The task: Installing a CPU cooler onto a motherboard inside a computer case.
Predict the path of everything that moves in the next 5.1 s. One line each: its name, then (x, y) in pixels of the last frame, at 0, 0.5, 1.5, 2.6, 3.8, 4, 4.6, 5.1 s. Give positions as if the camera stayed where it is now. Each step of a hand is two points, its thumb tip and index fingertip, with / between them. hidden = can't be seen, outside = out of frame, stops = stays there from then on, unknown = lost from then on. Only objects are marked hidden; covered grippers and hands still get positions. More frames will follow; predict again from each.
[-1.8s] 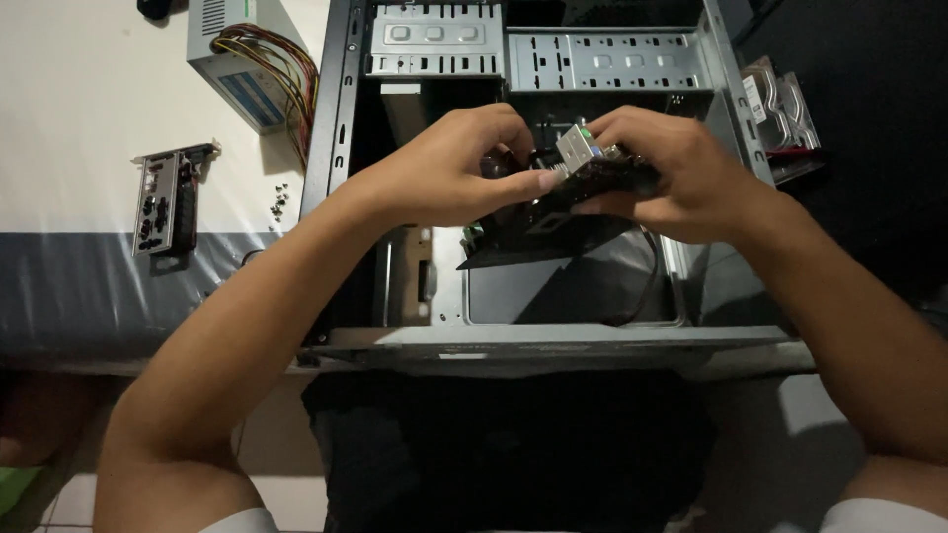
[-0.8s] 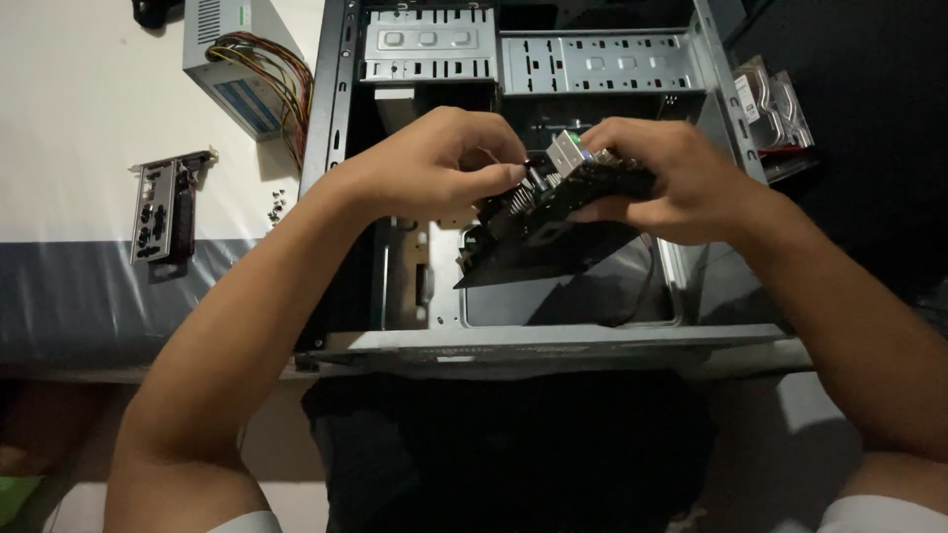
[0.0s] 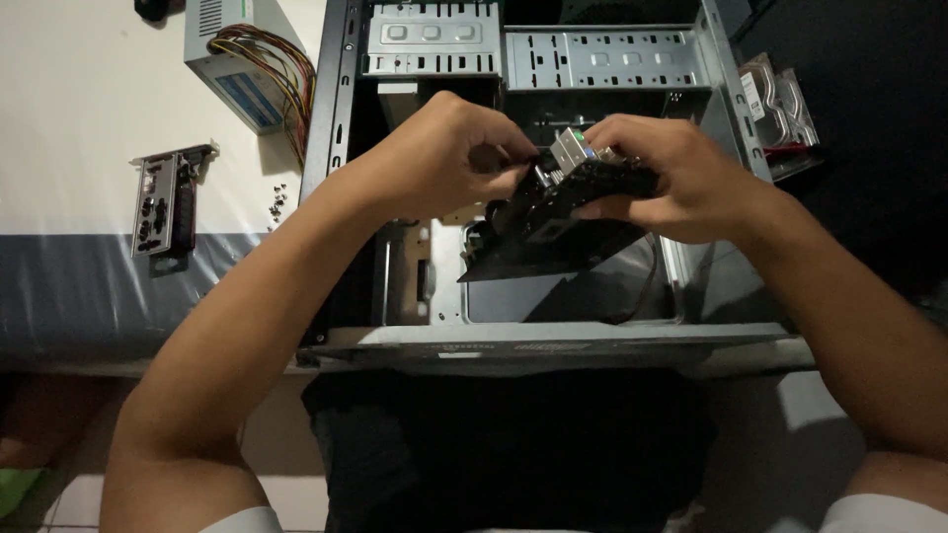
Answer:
right hand: (590, 217)/(574, 168) (591, 223)/(575, 178) (591, 223)/(569, 178) (592, 224)/(567, 178) stops

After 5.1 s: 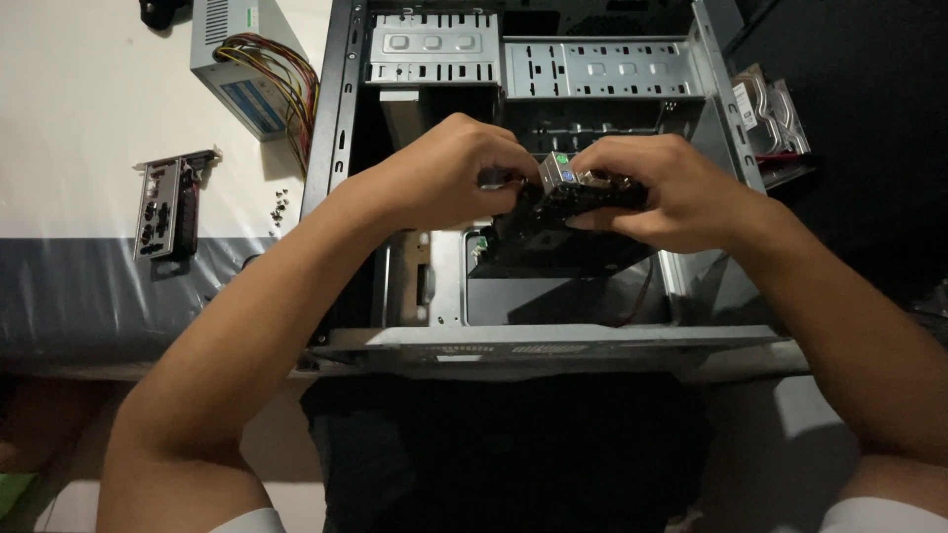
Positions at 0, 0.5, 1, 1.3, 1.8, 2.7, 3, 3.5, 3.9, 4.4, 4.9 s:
left hand: (521, 187)/(544, 182) (518, 186)/(554, 159) (520, 186)/(547, 164) (521, 183)/(549, 162) (502, 160)/(527, 172) (525, 183)/(552, 164) (526, 171)/(547, 167) (531, 173)/(543, 169) (533, 170)/(541, 167) (522, 184)/(552, 165) (521, 189)/(551, 169)

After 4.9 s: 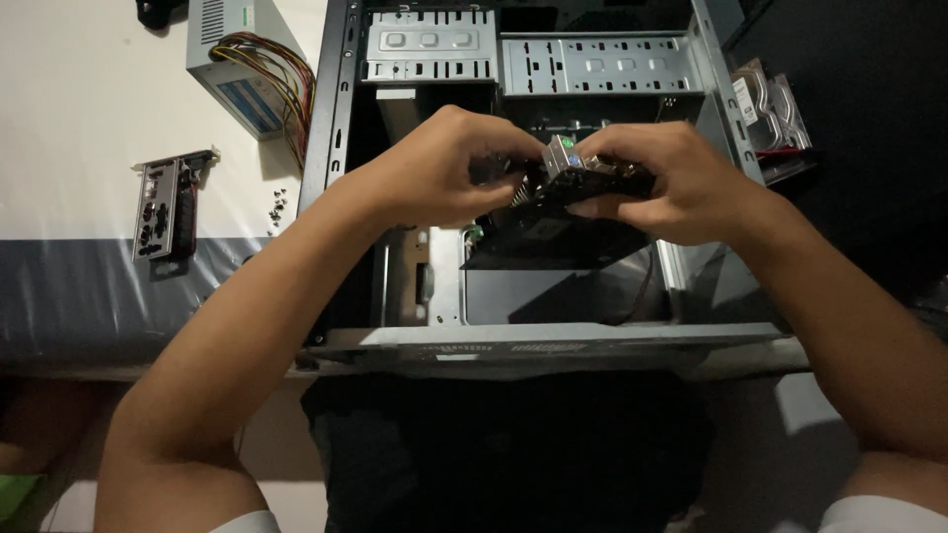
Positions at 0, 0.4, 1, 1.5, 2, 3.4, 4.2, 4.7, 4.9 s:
black motherboard with CPU cooler: (554, 207) (553, 214) (553, 209) (555, 220) (557, 229) (562, 211) (560, 190) (569, 179) (568, 184)
left hand: (519, 185)/(549, 165) (511, 192)/(551, 179) (515, 179)/(547, 150) (515, 190)/(544, 169) (515, 204)/(542, 183) (533, 221)/(548, 187) (538, 232)/(546, 107) (547, 225)/(541, 120) (536, 218)/(534, 132)
right hand: (582, 216)/(562, 173) (583, 217)/(562, 174) (588, 212)/(569, 172) (583, 220)/(560, 177) (584, 230)/(561, 194) (588, 205)/(583, 175) (592, 192)/(584, 155) (589, 184)/(589, 143) (590, 199)/(599, 133)

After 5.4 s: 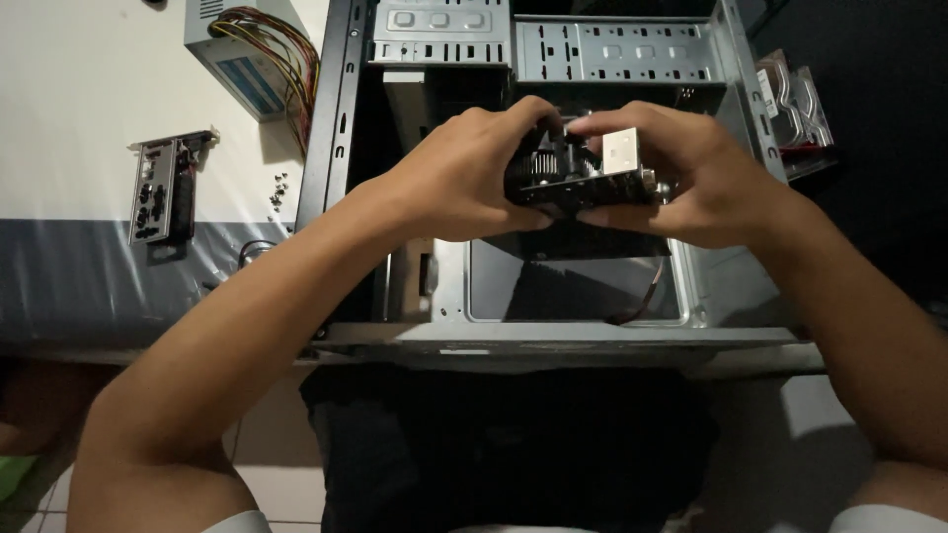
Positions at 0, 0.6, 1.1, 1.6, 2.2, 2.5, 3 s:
black motherboard with CPU cooler: (584, 184) (570, 193) (560, 182) (561, 187) (576, 189) (577, 203) (581, 195)
left hand: (541, 224)/(555, 131) (525, 229)/(558, 129) (521, 214)/(553, 112) (559, 208)/(560, 96) (581, 199)/(563, 109) (582, 196)/(560, 140) (583, 194)/(552, 150)
right hand: (602, 227)/(574, 128) (633, 175)/(588, 157) (560, 153)/(604, 190) (565, 137)/(601, 185) (578, 139)/(631, 184) stops

